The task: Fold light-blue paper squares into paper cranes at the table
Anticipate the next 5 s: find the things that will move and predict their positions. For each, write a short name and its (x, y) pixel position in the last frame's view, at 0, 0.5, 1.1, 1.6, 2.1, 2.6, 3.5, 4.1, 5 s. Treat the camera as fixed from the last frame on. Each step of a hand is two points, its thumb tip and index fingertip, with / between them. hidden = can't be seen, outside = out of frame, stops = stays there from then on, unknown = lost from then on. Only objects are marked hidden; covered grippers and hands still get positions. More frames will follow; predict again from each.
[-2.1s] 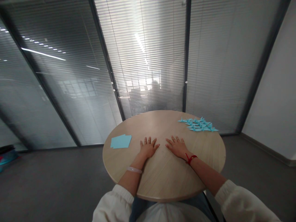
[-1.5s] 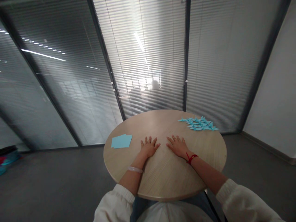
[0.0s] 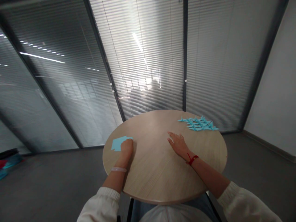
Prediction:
light-blue paper square: (123, 141) (124, 141) (144, 136) (157, 138) (163, 141) (166, 143) (166, 143) (166, 144) (163, 141)
left hand: (130, 142)/(130, 144) (130, 143)/(131, 143) (139, 131)/(140, 133) (155, 133)/(154, 134) (162, 138)/(163, 139) (166, 143)/(165, 143) (165, 142)/(165, 144) (165, 143)/(164, 141) (161, 138)/(159, 135)
right hand: (169, 139)/(168, 133) (169, 139)/(168, 133) (167, 140)/(164, 133) (164, 144)/(161, 143) (167, 138)/(166, 140) (167, 138)/(169, 136) (167, 138)/(167, 139) stops

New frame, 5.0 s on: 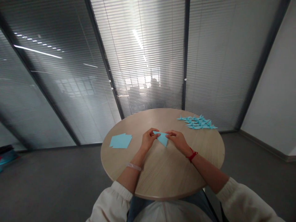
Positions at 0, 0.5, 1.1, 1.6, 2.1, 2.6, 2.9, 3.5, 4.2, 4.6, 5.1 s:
light-blue paper square: (162, 138) (162, 138) (160, 138) (159, 139) (159, 140) (162, 137) (162, 136) (162, 134) (164, 132) stops
left hand: (161, 134)/(159, 132) (159, 131)/(157, 129) (155, 129)/(157, 129) (154, 128)/(156, 130) (154, 128)/(155, 130) (161, 133)/(160, 137) (162, 133)/(161, 137) (163, 135)/(164, 140) (165, 138)/(167, 144) stops

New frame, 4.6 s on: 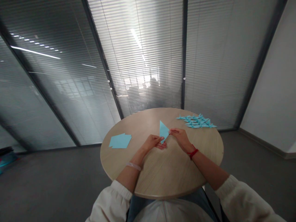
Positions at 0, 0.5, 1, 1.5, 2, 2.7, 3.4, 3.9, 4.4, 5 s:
light-blue paper square: (164, 131) (165, 130) (165, 129) (166, 129) (162, 134) (161, 137) (160, 141) stops
left hand: (165, 138)/(165, 143) (165, 139)/(165, 144) (166, 140)/(164, 145) (165, 139)/(161, 146) (162, 135)/(160, 139) (161, 134)/(161, 136) (161, 134)/(161, 138) (160, 132)/(160, 134) stops
right hand: (169, 132)/(169, 131) (170, 131)/(169, 131) (170, 131)/(170, 130) (171, 130)/(171, 130) (168, 134)/(168, 134) (166, 138)/(166, 137) (165, 139)/(165, 139) (164, 141)/(164, 141) (164, 142)/(164, 143) (165, 140)/(165, 140)

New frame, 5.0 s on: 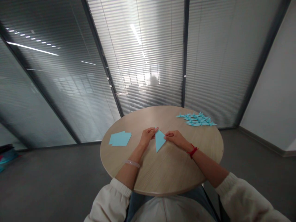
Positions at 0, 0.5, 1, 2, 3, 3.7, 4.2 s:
light-blue paper square: (160, 140) (160, 135) (162, 135) (166, 139) (164, 138) (161, 134) (161, 133)
left hand: (159, 129)/(159, 130) (160, 133)/(159, 135) (164, 138)/(165, 137) (166, 138)/(167, 142) (165, 136)/(164, 136) (161, 132)/(162, 129) (160, 131)/(162, 129)
right hand: (164, 138)/(164, 138) (163, 141)/(160, 135) (164, 135)/(165, 136) (165, 135)/(164, 134) (166, 132)/(166, 134) (166, 133)/(164, 130) (166, 132)/(164, 130)

